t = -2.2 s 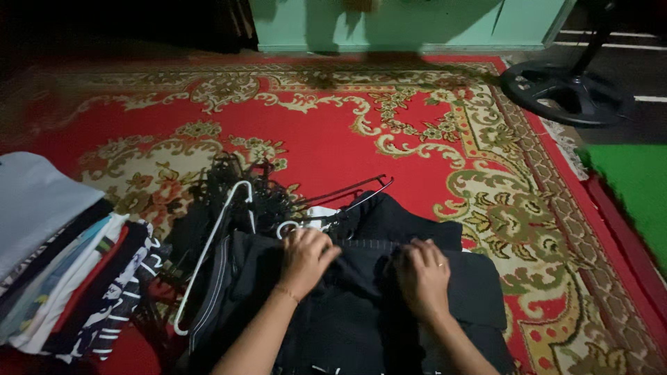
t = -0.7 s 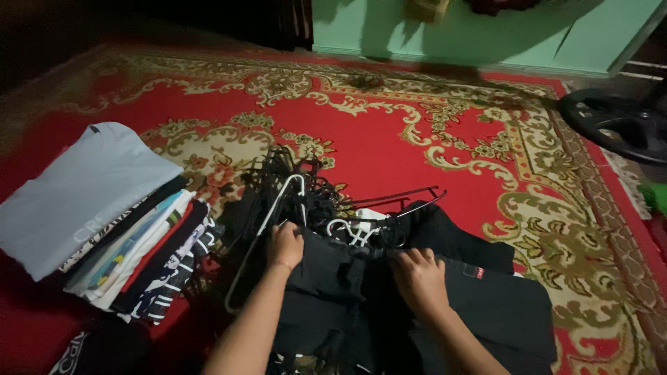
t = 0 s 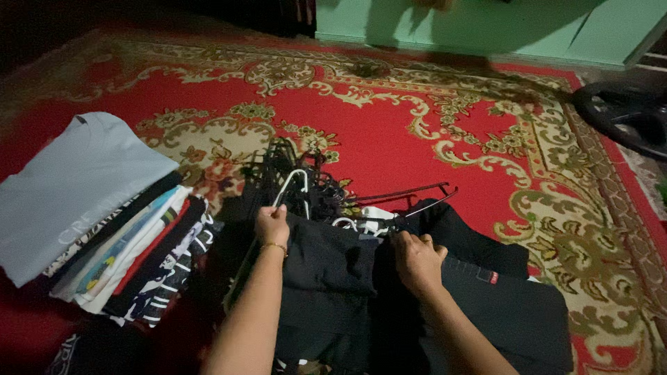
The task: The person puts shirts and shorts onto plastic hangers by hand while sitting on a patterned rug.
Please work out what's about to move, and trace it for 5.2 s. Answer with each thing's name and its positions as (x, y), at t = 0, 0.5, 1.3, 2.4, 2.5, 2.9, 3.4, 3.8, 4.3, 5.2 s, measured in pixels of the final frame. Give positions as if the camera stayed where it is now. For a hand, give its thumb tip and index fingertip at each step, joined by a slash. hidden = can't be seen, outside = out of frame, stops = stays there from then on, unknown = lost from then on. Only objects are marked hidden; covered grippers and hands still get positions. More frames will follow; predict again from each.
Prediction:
black garment with white print: (412, 310) (411, 317) (403, 314) (409, 314) (409, 314) (410, 315) (409, 311) (413, 317) (414, 329) (404, 323)
left hand: (284, 207)/(278, 211) (297, 256)/(289, 258) (291, 282)/(294, 281) (290, 218)/(283, 212) (295, 219)/(283, 212) (369, 267)/(363, 240) (337, 252)/(329, 233) (340, 255)/(331, 234) (370, 265)/(358, 243) (462, 314)/(458, 280)
right hand: (399, 247)/(400, 245) (375, 271)/(386, 267) (375, 293)/(381, 269) (394, 278)/(413, 251) (395, 279)/(414, 252) (393, 278)/(414, 251) (391, 278)/(412, 250) (442, 311)/(462, 281) (497, 327)/(519, 303) (549, 345)/(561, 353)

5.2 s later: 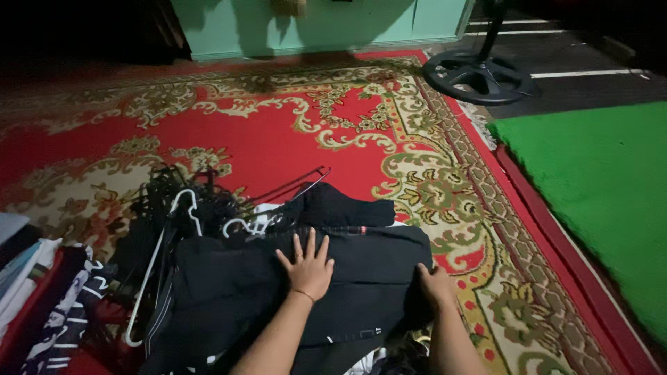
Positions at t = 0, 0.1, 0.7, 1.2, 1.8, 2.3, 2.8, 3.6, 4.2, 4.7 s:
left hand: (334, 262)/(327, 237) (354, 265)/(342, 239) (383, 307)/(377, 300) (390, 321)/(388, 320) (391, 323)/(392, 314) (390, 329)/(379, 290) (368, 250)/(367, 238) (367, 223)/(366, 222) (422, 243)/(421, 231) (434, 230)/(447, 222)
right hand: (419, 265)/(433, 269) (416, 263)/(429, 272) (437, 310)/(441, 307) (428, 311)/(433, 290) (453, 318)/(453, 311) (431, 304)/(436, 279) (422, 256)/(423, 242) (427, 236)/(435, 228) (419, 278)/(440, 259) (442, 299)/(437, 284)

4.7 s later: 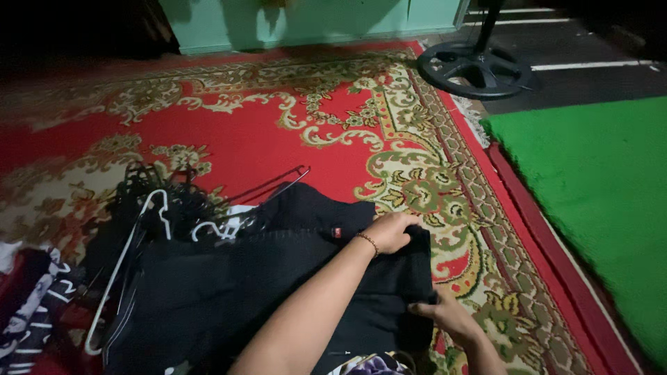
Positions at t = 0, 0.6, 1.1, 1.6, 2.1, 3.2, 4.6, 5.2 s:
black garment with white print: (276, 299) (256, 303) (224, 280) (218, 287) (210, 290) (198, 296) (196, 301) (205, 295)
left hand: (406, 237)/(420, 229) (329, 212)/(339, 202) (198, 236)/(201, 216) (177, 254)/(175, 237) (174, 252)/(177, 239) (149, 321)/(142, 317) (150, 311)/(155, 295) (170, 295)/(167, 271)
right hand: (413, 311)/(412, 294) (352, 302)/(354, 269) (194, 304)/(203, 263) (168, 306)/(180, 267) (227, 263)/(228, 234) (251, 320)/(259, 290) (242, 333)/(246, 301) (237, 282)/(248, 253)

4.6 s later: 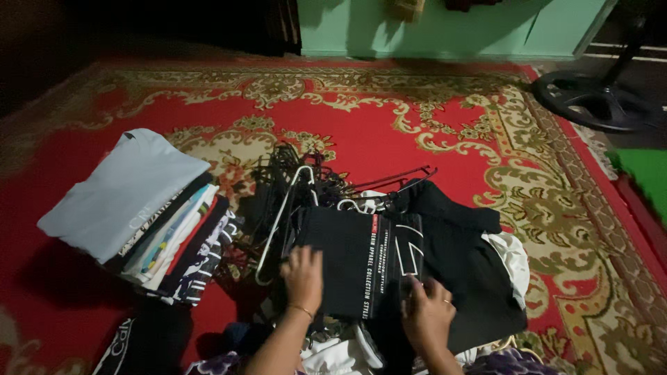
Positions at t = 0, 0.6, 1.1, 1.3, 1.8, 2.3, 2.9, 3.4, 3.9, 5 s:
left hand: (318, 265)/(320, 253) (330, 256)/(326, 236) (327, 256)/(324, 237) (328, 253)/(325, 232) (352, 232)/(347, 215) (384, 232)/(378, 213) (334, 241)/(325, 223) (323, 251)/(315, 233) (322, 251)/(315, 233) (336, 235)/(332, 219)
right hand: (403, 302)/(408, 274) (388, 258)/(399, 235) (382, 241)/(400, 219) (385, 240)/(406, 218) (386, 242)/(406, 219) (385, 240)/(406, 218) (386, 243)/(405, 221) (366, 248)/(391, 223) (379, 281)/(393, 257) (388, 239)/(409, 219)

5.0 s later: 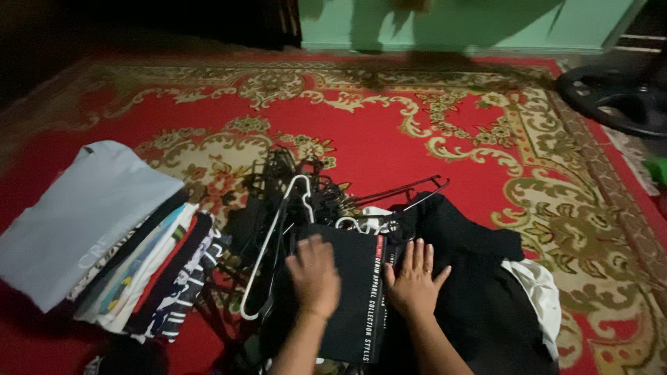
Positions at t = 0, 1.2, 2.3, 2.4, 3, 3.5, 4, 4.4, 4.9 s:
black garment with white print: (359, 295) (355, 294) (358, 300) (357, 300) (358, 296) (343, 296) (319, 280) (316, 285) (357, 289)
left hand: (328, 261)/(325, 242) (336, 265)/(327, 243) (373, 266)/(366, 242) (369, 263)/(363, 240) (353, 286)/(350, 260) (343, 309)/(346, 283) (300, 270)/(296, 265) (287, 284)/(295, 259) (335, 313)/(339, 279)
right hand: (389, 265)/(414, 242) (385, 265)/(410, 240) (396, 269)/(405, 246) (398, 265)/(407, 242) (411, 302)/(433, 286) (360, 285)/(365, 265) (303, 283)/(320, 256) (337, 279)/(354, 269) (386, 271)/(390, 252)

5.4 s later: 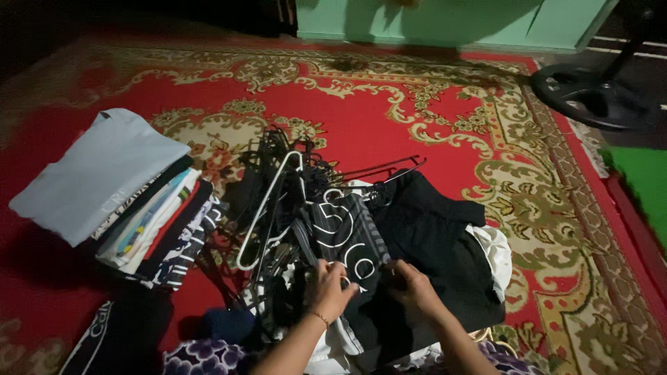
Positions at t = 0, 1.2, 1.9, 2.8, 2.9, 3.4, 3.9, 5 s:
left hand: (350, 287)/(342, 275) (369, 249)/(369, 226) (365, 233)/(368, 227) (322, 206)/(315, 206) (319, 205)/(311, 205) (318, 205)/(309, 205) (317, 205)/(306, 205) (342, 240)/(331, 222)
right hand: (390, 288)/(386, 267) (399, 291)/(390, 280) (366, 285)/(372, 250) (345, 197)/(346, 192) (350, 199)/(353, 197) (336, 226)/(340, 204) (357, 238)/(369, 214) (359, 291)/(359, 259)

